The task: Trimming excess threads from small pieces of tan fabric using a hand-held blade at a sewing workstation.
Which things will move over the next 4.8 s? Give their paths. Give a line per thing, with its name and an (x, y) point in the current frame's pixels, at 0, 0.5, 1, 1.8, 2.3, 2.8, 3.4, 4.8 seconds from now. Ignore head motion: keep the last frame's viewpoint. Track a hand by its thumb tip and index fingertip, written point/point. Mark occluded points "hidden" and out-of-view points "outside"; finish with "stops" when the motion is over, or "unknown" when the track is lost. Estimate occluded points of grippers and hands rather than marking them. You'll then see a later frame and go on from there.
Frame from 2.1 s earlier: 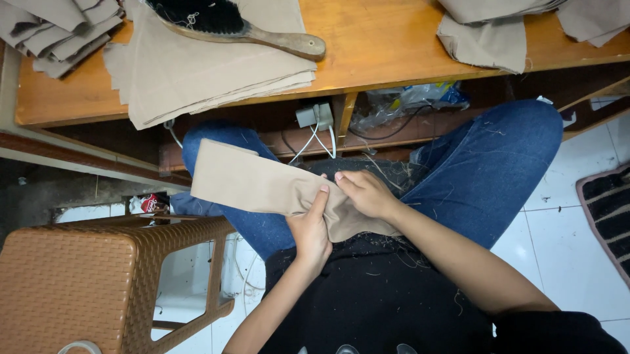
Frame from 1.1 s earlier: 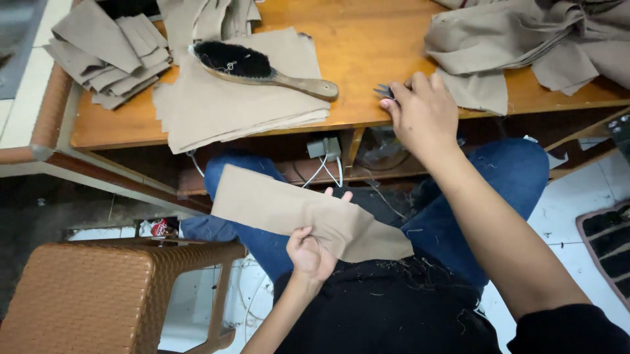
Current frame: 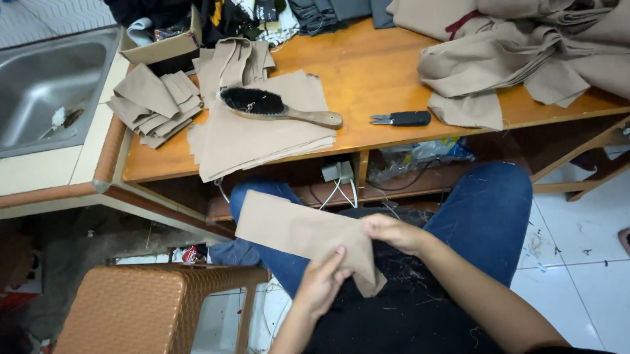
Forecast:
tan fabric strip: (310, 233) (313, 239) (318, 228) (357, 258) (367, 260) (384, 271) (373, 258) (357, 228)
left hand: (342, 251)/(349, 240) (252, 219)/(253, 221) (252, 213)/(249, 209) (329, 237)/(335, 228) (339, 243)/(345, 227) (381, 246)/(383, 225) (352, 239)/(368, 233) (335, 226)/(338, 203)
right hand: (364, 225)/(349, 234) (354, 236)/(366, 245) (368, 223)/(370, 223) (393, 266)/(379, 237) (392, 254)/(381, 244) (380, 255)/(393, 259) (407, 245)/(380, 219) (417, 213)/(425, 175)

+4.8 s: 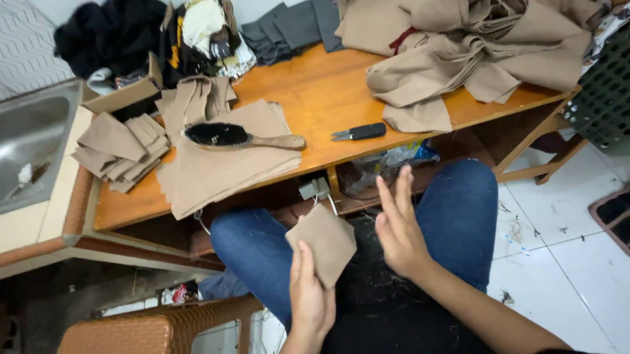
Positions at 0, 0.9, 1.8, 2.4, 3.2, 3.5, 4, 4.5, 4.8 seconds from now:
tan fabric strip: (324, 242) (333, 248) (340, 248) (352, 242) (356, 289) (364, 277) (358, 288) (357, 294) (357, 294)
black thread snips: (360, 133) (360, 133) (360, 133) (360, 133) (360, 133) (360, 133) (360, 133) (348, 132) (369, 146)
left hand: (301, 244)/(304, 221) (323, 258)/(302, 219) (345, 253)/(317, 232) (318, 268)/(333, 243) (315, 283)/(347, 265) (317, 282)/(349, 259) (317, 291)/(350, 268) (314, 292)/(350, 272) (312, 296)/(347, 274)
right hand: (376, 219)/(379, 182) (376, 237)/(336, 210) (350, 263)/(334, 227) (341, 346)/(313, 282) (382, 248)/(404, 248) (390, 197)/(399, 199) (388, 221)/(371, 201) (352, 141)/(348, 119) (368, 144)/(369, 142)

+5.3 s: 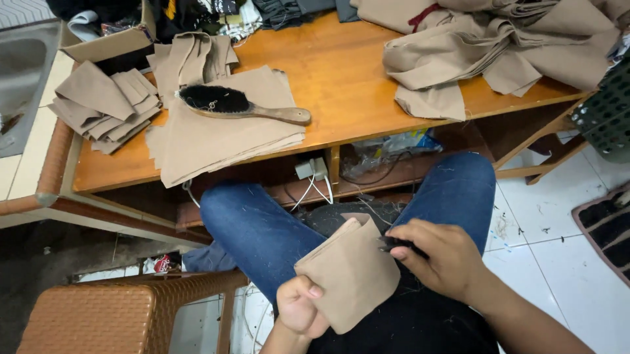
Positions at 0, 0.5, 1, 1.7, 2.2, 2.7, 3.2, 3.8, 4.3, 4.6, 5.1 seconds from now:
tan fabric strip: (349, 273) (352, 275) (355, 277) (358, 274) (362, 276) (372, 288) (370, 288) (371, 270) (372, 262) (370, 261) (351, 259)
black thread snips: (399, 245) (381, 247) (380, 248) (377, 247) (406, 243) (421, 235) (423, 239) (456, 216) (480, 221) (476, 219) (464, 218)
left hand: (317, 289)/(346, 242) (333, 301)/(355, 222) (349, 308)/(357, 224) (358, 311)/(360, 226) (350, 301)/(362, 224) (334, 288)/(372, 249) (326, 280)/(376, 237) (321, 268)/(365, 228) (313, 264)/(358, 226) (308, 261)/(350, 224) (337, 266)/(342, 235)
right hand: (394, 252)/(388, 236) (379, 256)/(380, 242) (380, 256)/(380, 243) (377, 256)/(379, 243) (394, 245)/(389, 236) (387, 236)/(384, 237) (413, 249)/(423, 250) (417, 233)/(451, 230) (439, 229)/(472, 228) (435, 228)/(468, 230) (431, 219)/(454, 227)

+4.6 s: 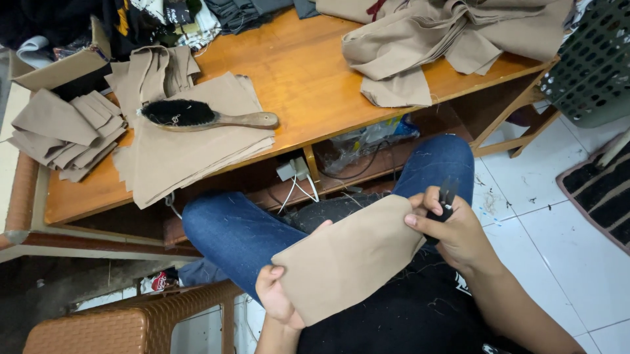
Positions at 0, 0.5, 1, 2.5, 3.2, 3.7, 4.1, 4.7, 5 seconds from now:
tan fabric strip: (346, 259) (330, 258) (343, 259) (355, 274) (354, 270) (367, 270) (362, 275) (329, 278) (343, 263)
black thread snips: (443, 205) (433, 205) (405, 260) (415, 271) (409, 276) (433, 254) (449, 215) (547, 191) (417, 238)
left hand: (283, 267)/(325, 224) (317, 267)/(320, 235) (340, 259)/(332, 231) (360, 282)/(366, 255) (362, 272)/(363, 251) (370, 274)/(366, 258) (353, 280)/(353, 263) (310, 277)/(304, 262) (320, 253)/(316, 243)
right hand: (408, 218)/(439, 216) (403, 209)/(425, 214) (365, 262)/(403, 269) (371, 284)/(414, 279) (373, 271)/(412, 287) (394, 246)/(427, 267) (422, 203)/(447, 220) (498, 184)/(529, 204) (394, 256)/(397, 227)

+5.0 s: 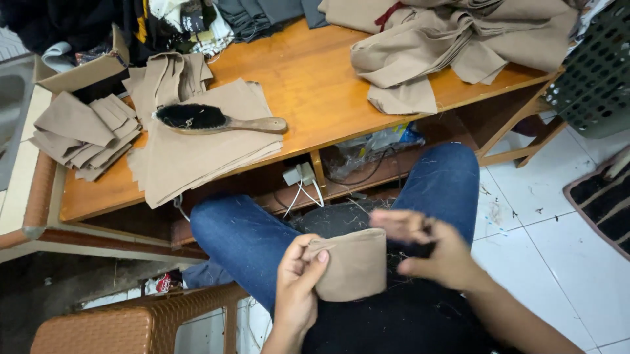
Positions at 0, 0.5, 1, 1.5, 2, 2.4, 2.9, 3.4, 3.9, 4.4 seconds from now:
tan fabric strip: (349, 265) (362, 260) (364, 261) (368, 275) (368, 277) (374, 281) (388, 294) (381, 292) (384, 304) (374, 301)
black thread snips: (423, 241) (413, 235) (416, 235) (434, 241) (446, 225) (447, 223) (462, 243) (455, 253) (443, 286) (429, 279)
left hand: (327, 253)/(324, 245) (322, 236)/(342, 242) (349, 252)/(351, 239) (349, 255)/(355, 247) (354, 261)/(358, 251) (377, 292)/(369, 269) (393, 307)/(395, 279) (381, 301)/(385, 282) (388, 310)/(395, 290) (373, 309)/(386, 283)
right hand: (401, 259)/(403, 230) (378, 252)/(416, 247) (381, 253)/(417, 247) (396, 244)/(437, 252) (406, 232)/(442, 242) (406, 231)/(442, 242) (413, 249)/(459, 261) (468, 261)/(440, 260) (415, 295)/(401, 283) (403, 282)/(397, 286)

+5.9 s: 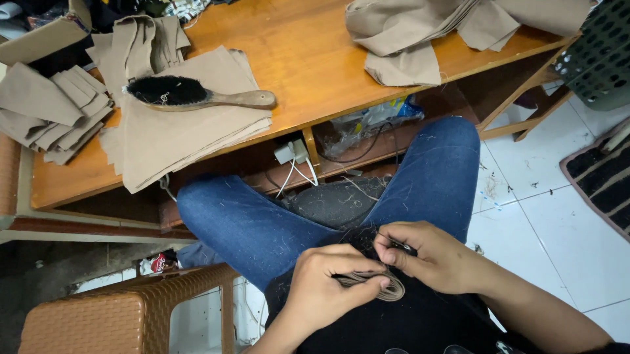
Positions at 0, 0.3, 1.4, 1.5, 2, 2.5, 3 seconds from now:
tan fabric strip: (376, 283) (375, 284) (367, 274) (367, 275) (367, 277) (367, 278) (358, 270)
black thread snips: (401, 247) (405, 244) (382, 258) (381, 259) (377, 260) (383, 255) (408, 264)
left hand: (387, 278)/(386, 269) (383, 273)/(385, 271) (366, 253)/(370, 255) (366, 254)/(370, 256) (367, 253)/(371, 257) (366, 251)/(370, 255) (340, 230)/(348, 235)
right hand: (378, 252)/(391, 266) (382, 246)/(392, 259) (390, 257)/(390, 263) (388, 257)/(392, 266) (382, 258)/(401, 272) (385, 255)/(393, 267) (373, 277)/(405, 267)

